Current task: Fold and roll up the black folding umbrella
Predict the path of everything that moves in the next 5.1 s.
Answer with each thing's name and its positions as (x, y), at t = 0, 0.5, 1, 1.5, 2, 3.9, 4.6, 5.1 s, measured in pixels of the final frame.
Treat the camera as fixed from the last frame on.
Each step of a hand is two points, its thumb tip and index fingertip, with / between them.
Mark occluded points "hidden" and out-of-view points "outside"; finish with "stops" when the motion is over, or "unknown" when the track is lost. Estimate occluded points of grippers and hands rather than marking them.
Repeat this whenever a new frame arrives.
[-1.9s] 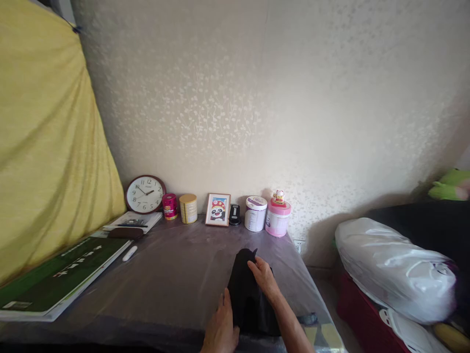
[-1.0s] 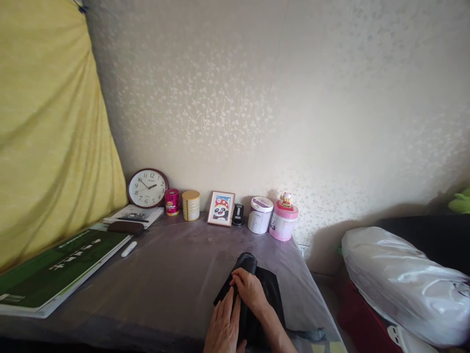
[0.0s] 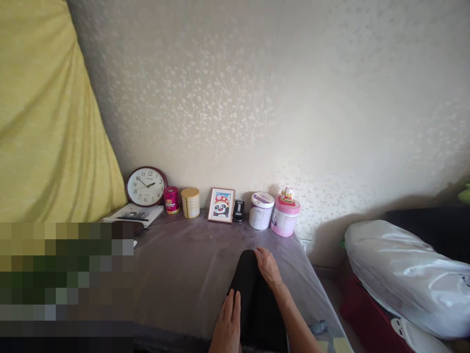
left hand: (228, 339)/(237, 295) (230, 338)/(233, 292) (229, 340)/(233, 292) (230, 343)/(232, 294) (228, 341)/(230, 302) (231, 336)/(232, 294) (228, 343)/(233, 292) (228, 347)/(229, 294)
right hand: (257, 252)/(254, 249) (283, 282)/(278, 289) (270, 276)/(267, 281) (247, 263)/(245, 261) (237, 268)/(235, 270) (265, 249)/(261, 249) (269, 287)/(269, 287) (247, 271)/(247, 265)

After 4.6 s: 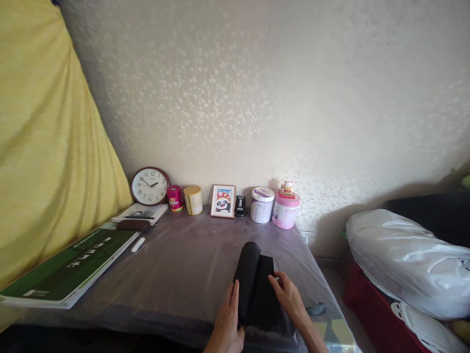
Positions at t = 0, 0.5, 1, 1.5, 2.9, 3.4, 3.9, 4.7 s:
black folding umbrella: (254, 286) (249, 285) (246, 284) (247, 282) (248, 281) (247, 281) (244, 280) (242, 279)
left hand: (233, 327)/(236, 282) (234, 331)/(234, 284) (233, 330)/(231, 284) (231, 322)/(236, 279) (234, 323)/(233, 283) (232, 323)/(233, 284) (232, 323)/(233, 284) (231, 321)/(227, 278)
right hand: (271, 276)/(271, 276) (250, 262)/(250, 256) (240, 260)/(237, 263) (237, 262)/(235, 272) (265, 247)/(262, 249) (265, 273)/(267, 269) (254, 265)/(253, 260) (233, 269)/(232, 264)

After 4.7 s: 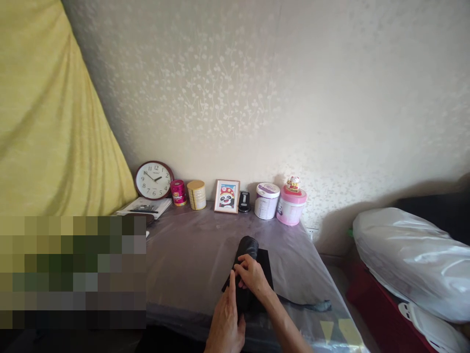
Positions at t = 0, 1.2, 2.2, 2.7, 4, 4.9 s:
right hand: (237, 265)/(236, 260) (241, 243)/(235, 247) (260, 268)/(262, 260) (245, 267)/(245, 257) (235, 263)/(226, 258) (265, 243)/(262, 244)

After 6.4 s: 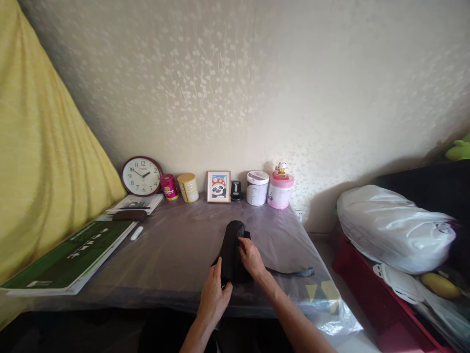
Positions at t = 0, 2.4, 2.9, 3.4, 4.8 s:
black folding umbrella: (233, 254) (224, 249) (228, 247) (233, 251) (230, 259)
right hand: (241, 248)/(236, 240) (224, 233)/(231, 227) (230, 234)/(236, 224) unknown

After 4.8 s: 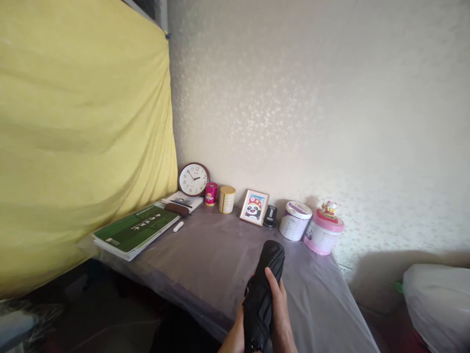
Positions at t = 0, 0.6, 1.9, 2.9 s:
left hand: outside/(253, 290) outside/(246, 295) (237, 325)/(249, 287) (239, 330)/(247, 294)

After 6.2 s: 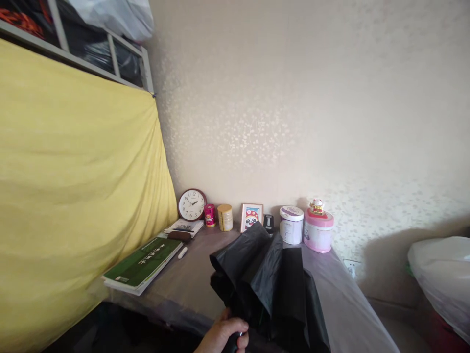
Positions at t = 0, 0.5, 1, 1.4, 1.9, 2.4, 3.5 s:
black folding umbrella: (264, 287) (258, 286) (274, 302) (272, 299) (277, 307) stops
left hand: (245, 325)/(240, 320) (251, 328)/(253, 312) (245, 338)/(251, 296) (248, 339)/(250, 293) (251, 339)/(259, 306) outside/(258, 317) (251, 330)/(262, 305)

